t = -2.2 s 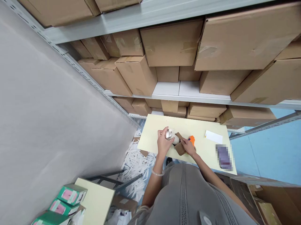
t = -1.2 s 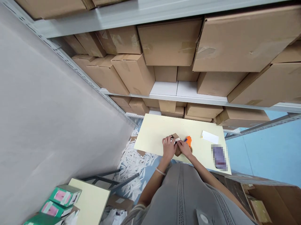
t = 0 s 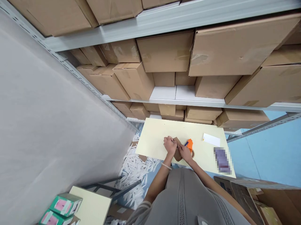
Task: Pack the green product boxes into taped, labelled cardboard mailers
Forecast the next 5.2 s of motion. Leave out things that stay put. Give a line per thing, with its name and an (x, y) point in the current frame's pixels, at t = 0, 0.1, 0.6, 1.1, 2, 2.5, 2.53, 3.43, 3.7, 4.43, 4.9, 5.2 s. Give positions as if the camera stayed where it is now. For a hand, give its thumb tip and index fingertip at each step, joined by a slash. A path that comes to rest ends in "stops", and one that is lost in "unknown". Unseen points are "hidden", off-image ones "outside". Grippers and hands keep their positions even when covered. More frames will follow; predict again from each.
small green and white product box: (177, 150) (177, 150) (175, 150) (176, 149) (172, 146) (172, 146) (172, 146) (175, 148) (175, 148) (172, 145) (150, 123) (148, 121)
left hand: (173, 142)/(173, 141) (172, 142)/(173, 140) (170, 141)/(171, 139) (171, 143)/(172, 140) (169, 141)/(171, 141) (170, 143)/(170, 142) (170, 143)/(170, 142) (169, 143)/(170, 144) (170, 144)/(171, 145) (168, 144)/(167, 142) (146, 121)/(147, 122) unknown
right hand: (179, 146)/(177, 150) (179, 146)/(177, 149) (174, 150)/(171, 143) (182, 151)/(179, 141) (173, 141)/(172, 140) (173, 140)/(173, 140) (173, 140)/(173, 141) (176, 142)/(176, 143) (176, 142)/(177, 143) (174, 145)/(172, 143) (151, 121)/(150, 120) (148, 117)/(148, 118)

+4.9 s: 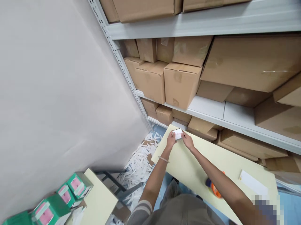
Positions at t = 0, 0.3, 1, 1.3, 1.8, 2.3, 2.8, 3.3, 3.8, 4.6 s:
right hand: (181, 134)/(179, 132) (177, 128)/(176, 127) (188, 133)/(187, 127) (193, 156)/(183, 140) outside unknown

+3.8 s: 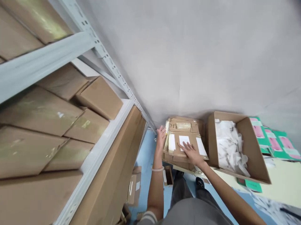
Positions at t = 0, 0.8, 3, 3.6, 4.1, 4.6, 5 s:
brown cardboard mailer with white labels: (185, 141) (287, 201) hidden hidden hidden hidden hidden
left hand: (157, 130)/(162, 126) (221, 167)/(213, 146) unknown
right hand: (189, 157)/(179, 145) outside unknown

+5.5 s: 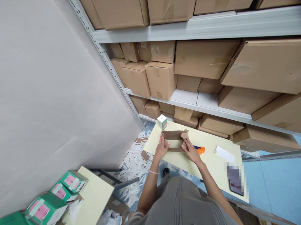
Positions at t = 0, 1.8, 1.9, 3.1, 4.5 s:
left hand: (169, 143)/(163, 135) (167, 135)/(165, 132) (167, 135)/(165, 132) (167, 142)/(165, 141) unknown
right hand: (182, 146)/(184, 139) (185, 149)/(183, 145) (185, 149)/(183, 145) (187, 145)/(187, 141) (193, 157)/(192, 158)

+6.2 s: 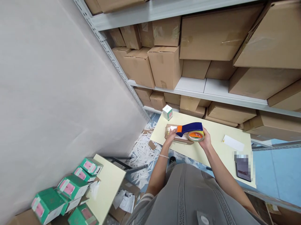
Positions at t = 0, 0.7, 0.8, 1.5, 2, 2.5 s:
orange and blue tape dispenser: (192, 131) (202, 128) (198, 127) (185, 131) (183, 132) (185, 132)
left hand: (179, 132)/(181, 129) (172, 124)/(172, 127) (170, 122)/(171, 124) (167, 127)/(163, 130) (165, 128)/(167, 130) (167, 127)/(166, 125)
right hand: (201, 126)/(198, 128) (208, 121)/(208, 125) (204, 122)/(205, 125) (190, 127)/(198, 132) (187, 128)/(195, 134) (189, 128)/(198, 134)

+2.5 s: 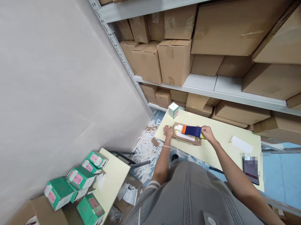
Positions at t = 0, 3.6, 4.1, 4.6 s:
brown cardboard mailer with white labels: (187, 134) (194, 137) (194, 137) (197, 140)
orange and blue tape dispenser: (193, 131) (219, 146) (219, 147) (220, 152)
left hand: (173, 125)/(172, 123) (183, 128)/(182, 127) (183, 128)/(182, 128) (187, 127)/(187, 125)
right hand: (197, 127)/(206, 134) (214, 151)/(215, 144) (211, 151)/(210, 148) (218, 154)/(222, 154)

